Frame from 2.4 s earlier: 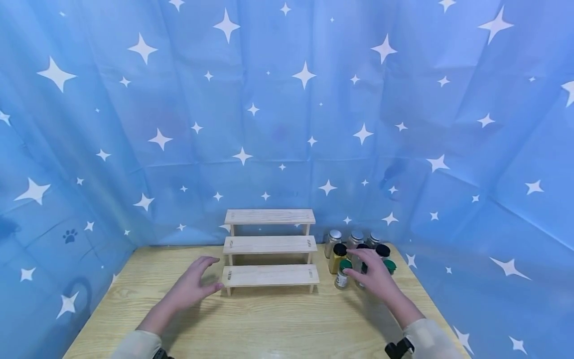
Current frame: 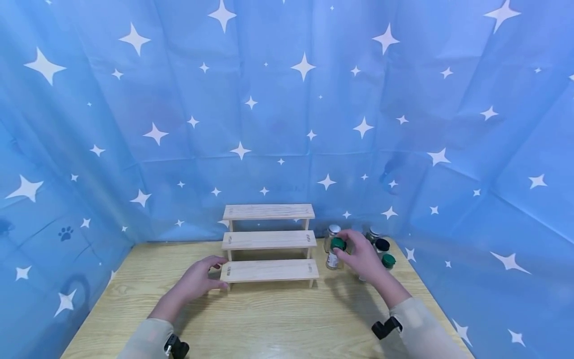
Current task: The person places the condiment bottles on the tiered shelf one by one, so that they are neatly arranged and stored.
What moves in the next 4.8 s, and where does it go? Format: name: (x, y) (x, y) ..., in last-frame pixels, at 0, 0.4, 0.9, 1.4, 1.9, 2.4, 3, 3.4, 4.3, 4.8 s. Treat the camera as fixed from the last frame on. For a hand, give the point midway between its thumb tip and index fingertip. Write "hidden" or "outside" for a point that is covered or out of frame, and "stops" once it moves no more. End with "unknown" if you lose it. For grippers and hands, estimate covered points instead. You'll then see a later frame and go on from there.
green-capped spice bottle: (335, 254) (324, 237) (304, 217) (281, 208) (258, 201) (247, 199) stops
right hand: (342, 244) (331, 227) (310, 207) (286, 197) (263, 191) (251, 189) (248, 191) (248, 189) (305, 235) (332, 247)

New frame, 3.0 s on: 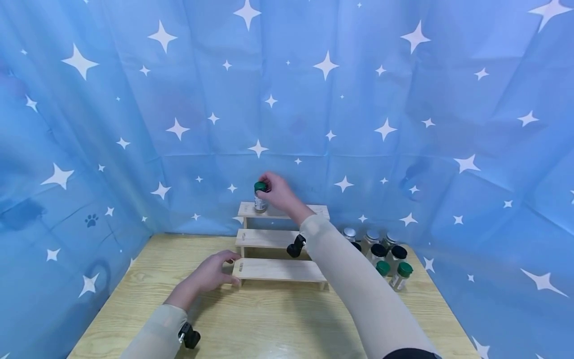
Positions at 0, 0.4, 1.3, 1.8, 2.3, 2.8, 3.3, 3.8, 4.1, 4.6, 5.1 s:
green-capped spice bottle: (380, 272) (380, 272) (380, 272) (380, 272) (380, 272) (380, 275) (379, 276) (379, 276) (379, 274) (378, 265) (369, 253)
right hand: (263, 189) (264, 187) (319, 237) (346, 251) (378, 259) (388, 265) (388, 267) (388, 268) (388, 267) (388, 257) (378, 244)

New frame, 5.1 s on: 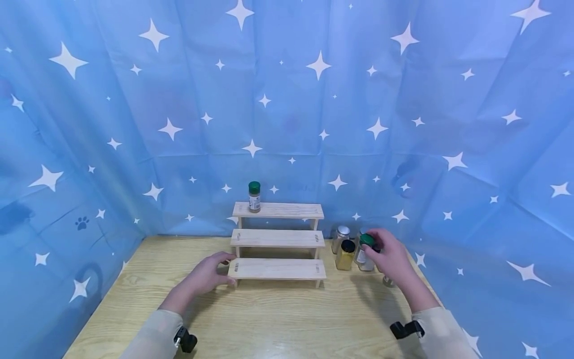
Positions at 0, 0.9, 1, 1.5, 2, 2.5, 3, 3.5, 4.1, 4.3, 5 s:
green-capped spice bottle: (363, 249) (324, 218) (320, 215) (302, 205) (286, 199) (281, 197) stops
right hand: (371, 240) (332, 207) (328, 204) (307, 193) (292, 187) (286, 187) (286, 188) (287, 187) (311, 210) (327, 225) (377, 246)

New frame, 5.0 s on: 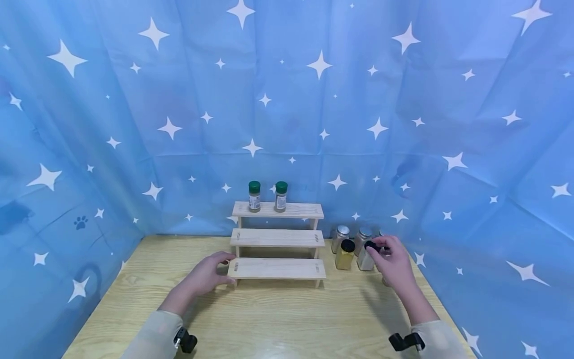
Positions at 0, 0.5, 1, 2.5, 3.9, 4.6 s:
green-capped spice bottle: (398, 268) (398, 268) (393, 273) (386, 268) (343, 229) (320, 208)
right hand: (377, 246) (405, 256) (406, 262) (395, 257) (350, 218) (326, 197)

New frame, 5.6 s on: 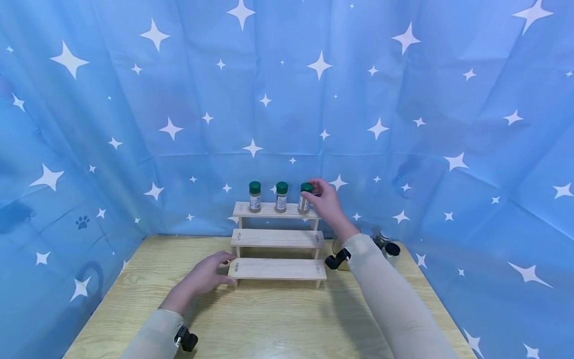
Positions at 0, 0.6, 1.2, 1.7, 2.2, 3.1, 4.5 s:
right hand: (310, 188) (310, 188) (323, 199) (345, 225) (352, 237) (355, 245) (355, 242)

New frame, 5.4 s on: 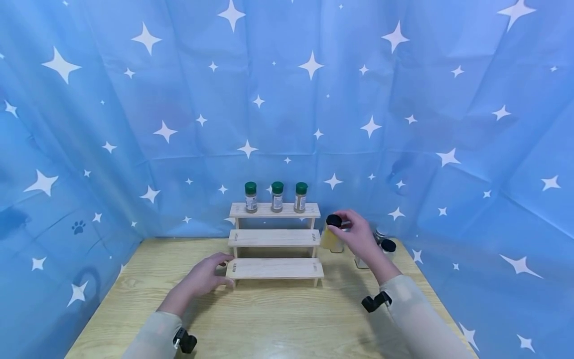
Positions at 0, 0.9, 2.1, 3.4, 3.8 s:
black-capped jar of yellow spice: (331, 232) (298, 228) (259, 225) (252, 227) (251, 227)
right hand: (337, 222) (304, 215) (261, 213) (255, 216) (264, 222)

